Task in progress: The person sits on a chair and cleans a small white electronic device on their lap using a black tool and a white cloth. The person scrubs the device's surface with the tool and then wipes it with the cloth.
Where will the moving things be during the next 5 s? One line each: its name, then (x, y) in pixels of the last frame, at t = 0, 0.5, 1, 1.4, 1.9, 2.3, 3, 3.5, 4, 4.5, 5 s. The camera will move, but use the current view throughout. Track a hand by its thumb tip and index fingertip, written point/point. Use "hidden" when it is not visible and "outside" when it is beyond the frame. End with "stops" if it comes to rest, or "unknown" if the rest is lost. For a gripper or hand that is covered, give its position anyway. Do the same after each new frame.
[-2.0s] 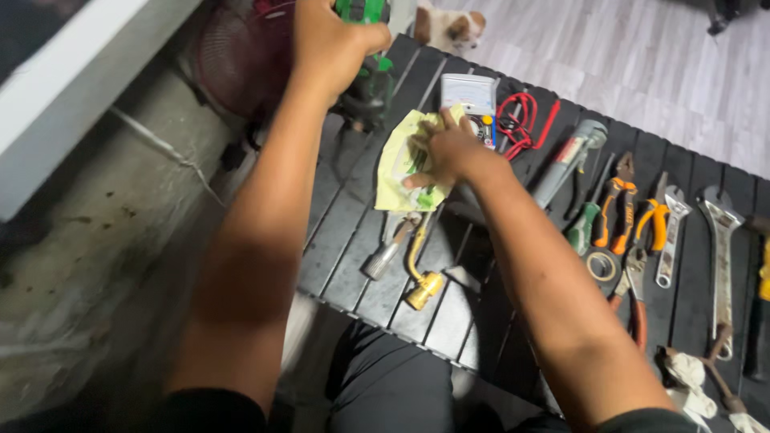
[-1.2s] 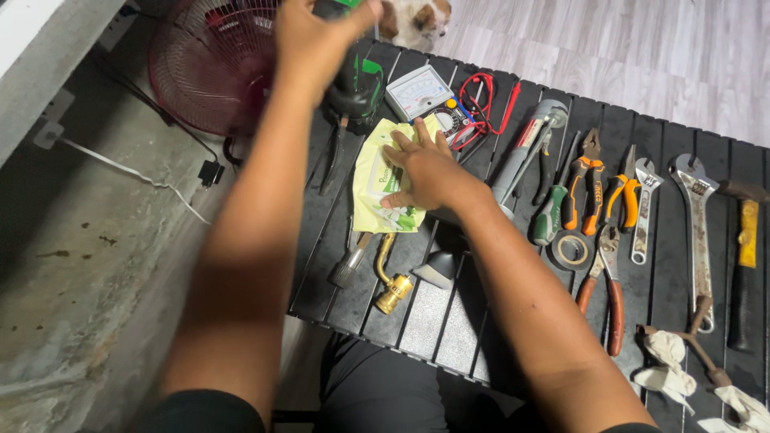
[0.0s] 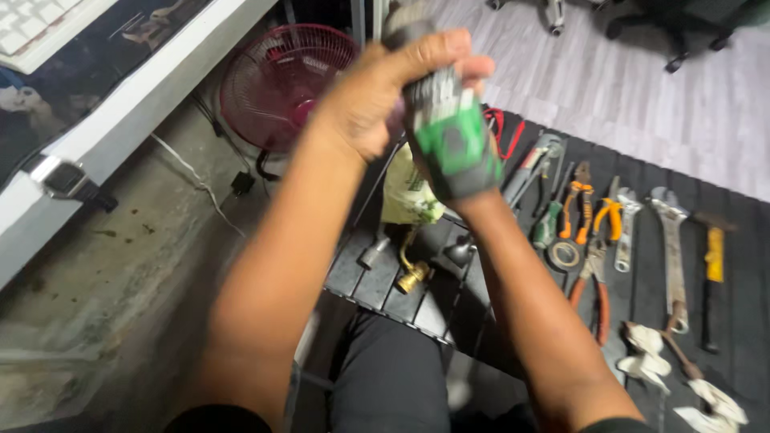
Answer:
green and black cordless drill: (443, 120) (512, 238) (533, 252) (538, 248) (536, 224) (500, 173) (406, 57) (396, 64) (379, 96) stops
white and blue analog multimeter: (438, 100) (438, 100) (438, 100) (438, 100) (438, 100) (438, 100) (438, 100) (438, 100) (429, 103) (504, 47) (555, 268)
yellow-green wet wipes pack: (409, 190) (409, 190) (409, 190) (409, 190) (409, 190) (409, 190) (409, 190) (409, 190) (409, 190) (413, 160) (405, 160)
left hand: (439, 51)/(452, 58) (519, 197)/(526, 174) (541, 227)/(542, 197) (539, 227)/(540, 193) (539, 200)/(531, 162) (478, 128)/(482, 95) (384, 179)/(364, 149) (379, 171)/(376, 138) (371, 147)/(373, 126) (387, 175)/(390, 159) (515, 256)/(507, 210)
right hand: (419, 142)/(418, 118) (523, 190)/(521, 167) (475, 226)/(482, 193) (474, 237)/(483, 208) (483, 249)/(495, 196) (455, 201)/(446, 196) (381, 79)/(399, 40) (373, 82)/(394, 44) (424, 143)/(456, 96) (477, 59)/(524, 32) (516, 299)/(574, 217)

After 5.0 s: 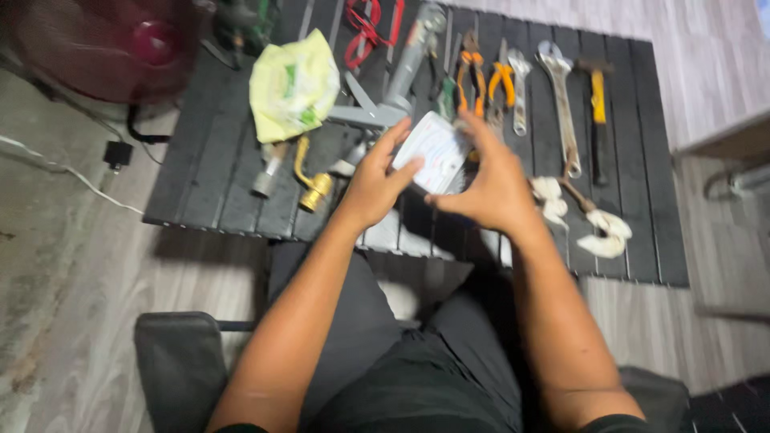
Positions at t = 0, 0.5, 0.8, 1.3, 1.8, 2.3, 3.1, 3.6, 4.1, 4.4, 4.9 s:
white and blue analog multimeter: (440, 156) (460, 205) (455, 209) (446, 206) (446, 205) (441, 203) (439, 205) (441, 210) (451, 215) (449, 205) (447, 208)
black-handled brush with pale bristles: (353, 160) (353, 160) (353, 160) (353, 160) (418, 186) (414, 189) (449, 181) (460, 201) (478, 181) (481, 185) (476, 190)
left hand: (423, 161)/(409, 117) (427, 242)/(425, 177) (427, 246)/(418, 186) (430, 236)/(421, 179) (419, 203)/(422, 174) (414, 240)/(385, 151) (417, 242)/(414, 175) (422, 238)/(422, 175) (449, 249)/(437, 187) (451, 239)/(433, 182) (447, 243)/(431, 185)
right hand: (430, 201)/(465, 106) (456, 225)/(486, 159) (622, 199)/(636, 185) (467, 187)/(480, 167) (467, 193)/(475, 164) (417, 204)/(414, 185) (439, 190)/(446, 179) (457, 206)/(460, 191) (466, 192)/(472, 181) (466, 197)/(475, 183) (471, 194)/(481, 186)

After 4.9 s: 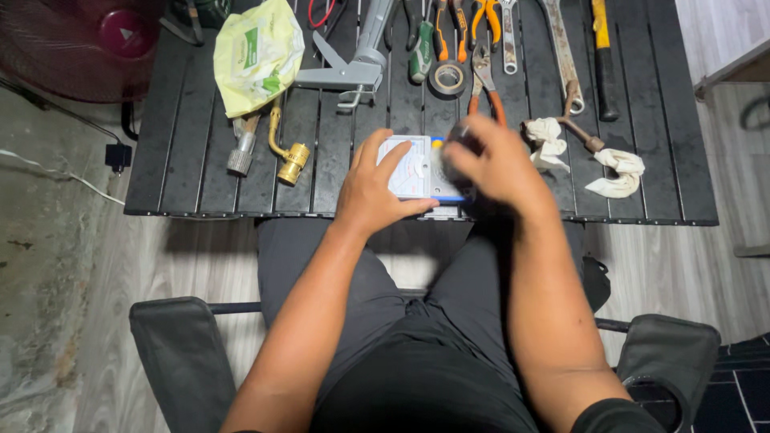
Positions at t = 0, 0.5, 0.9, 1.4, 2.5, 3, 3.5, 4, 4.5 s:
black-handled brush with pale bristles: (456, 143) (435, 145) (465, 128) (448, 168) (410, 167) (403, 149) (415, 128) (394, 136) (421, 164)
left hand: (432, 205)/(406, 145) (432, 203)/(405, 144) (432, 204)/(404, 144) (432, 203)/(401, 142) (417, 194)/(405, 140) (429, 197)/(370, 116) (411, 201)/(367, 111) (411, 202)/(351, 110) (411, 203)/(361, 110)
right hand: (451, 148)/(462, 137) (439, 150)/(440, 135) (461, 142)/(468, 130) (448, 179)/(448, 164) (407, 178)/(413, 159) (396, 168)/(405, 152) (400, 148)/(413, 134) (391, 148)/(397, 132) (414, 181)/(420, 163)

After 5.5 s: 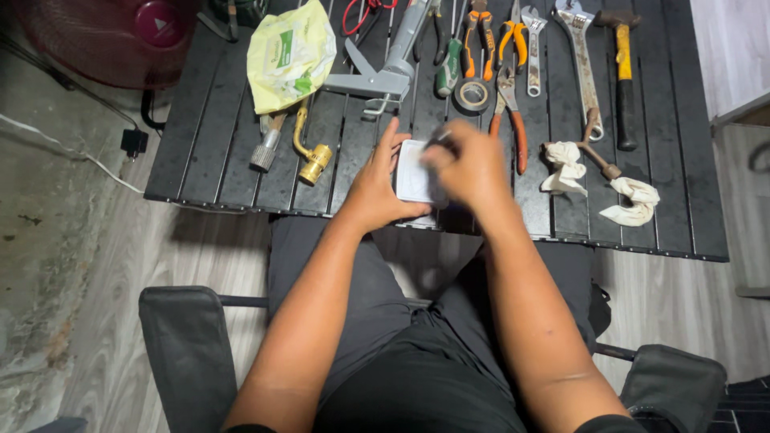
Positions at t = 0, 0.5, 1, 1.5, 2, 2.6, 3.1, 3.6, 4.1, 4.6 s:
black-handled brush with pale bristles: (438, 143) (441, 175) (453, 133) (494, 137) (489, 140) (469, 183) (483, 163) (468, 176) (447, 140) (432, 152)
left hand: (428, 213)/(390, 117) (426, 209)/(403, 125) (426, 210)/(410, 133) (426, 208)/(420, 149) (426, 207)/(422, 147) (427, 214)/(427, 152) (431, 205)/(415, 148) (431, 202)/(414, 144) (431, 201)/(413, 135) (441, 198)/(397, 116)
right hand: (426, 156)/(438, 142) (434, 183)/(443, 168) (441, 145)/(453, 137) (482, 144)/(498, 133) (483, 151)/(494, 139) (473, 199)/(469, 181) (474, 173)/(495, 164) (459, 184)/(478, 176) (438, 153)/(451, 147) (427, 164)/(444, 155)

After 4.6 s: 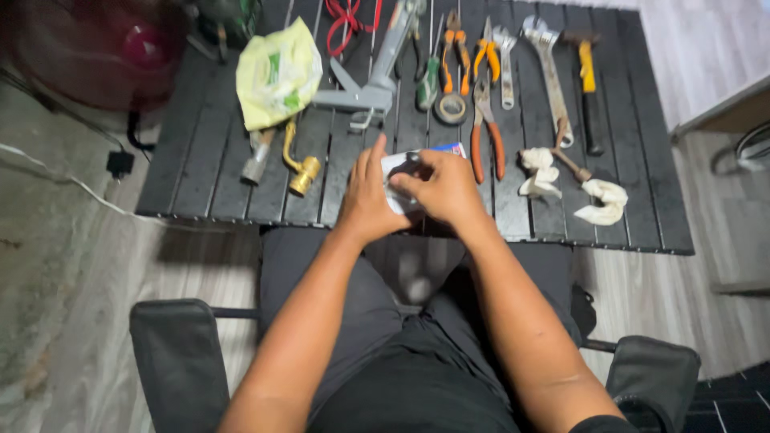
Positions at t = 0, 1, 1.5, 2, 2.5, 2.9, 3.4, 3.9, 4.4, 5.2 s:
white and blue analog multimeter: (422, 174) (429, 172) (425, 178) (433, 174) (433, 179) (434, 178) (437, 181) (433, 176) (439, 173) (440, 172)
black-handled brush with pale bristles: (411, 166) (441, 133) (425, 131) (447, 137) (463, 130) (463, 157) (463, 158) (449, 143) (473, 162) (477, 165)
left hand: (422, 208)/(377, 134) (425, 210)/(377, 131) (433, 211)/(369, 131) (430, 211)/(383, 135) (429, 215)/(398, 152) (429, 217)/(400, 152) (431, 219)/(404, 153) (432, 213)/(405, 149) stops
right hand: (408, 177)/(422, 168) (429, 143)/(442, 135) (421, 136)/(429, 121) (446, 149)/(453, 135) (450, 146)/(465, 123) (458, 163)/(460, 148) (466, 169)/(458, 156) (443, 155)/(463, 147) (464, 177)/(481, 157) (465, 175)/(485, 162)

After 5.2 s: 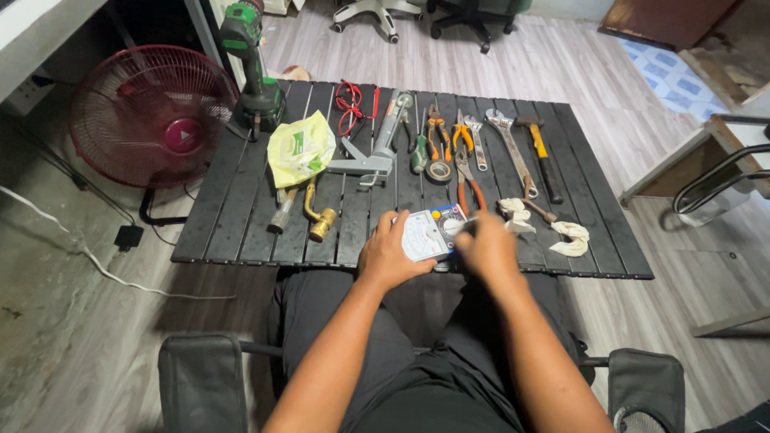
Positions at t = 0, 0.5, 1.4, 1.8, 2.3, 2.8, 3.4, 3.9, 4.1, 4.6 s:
black-handled brush with pale bristles: (464, 227) (466, 197) (478, 224) (439, 216) (410, 216) (440, 217) (446, 215) (462, 202) (447, 219) (443, 222)
left hand: (430, 265)/(404, 212) (431, 265)/(404, 214) (433, 270)/(406, 217) (432, 272)/(405, 218) (438, 271)/(384, 207) (432, 272)/(388, 211) (431, 275)/(415, 231) stops
right hand: (456, 236)/(470, 225) (453, 208)/(465, 196) (468, 243)/(474, 232) (434, 223)/(446, 210) (406, 227)/(417, 214) (430, 235)/(443, 219) (437, 226)/(455, 200) (451, 209)/(459, 196) (442, 229)/(452, 216) (446, 231)/(444, 217)

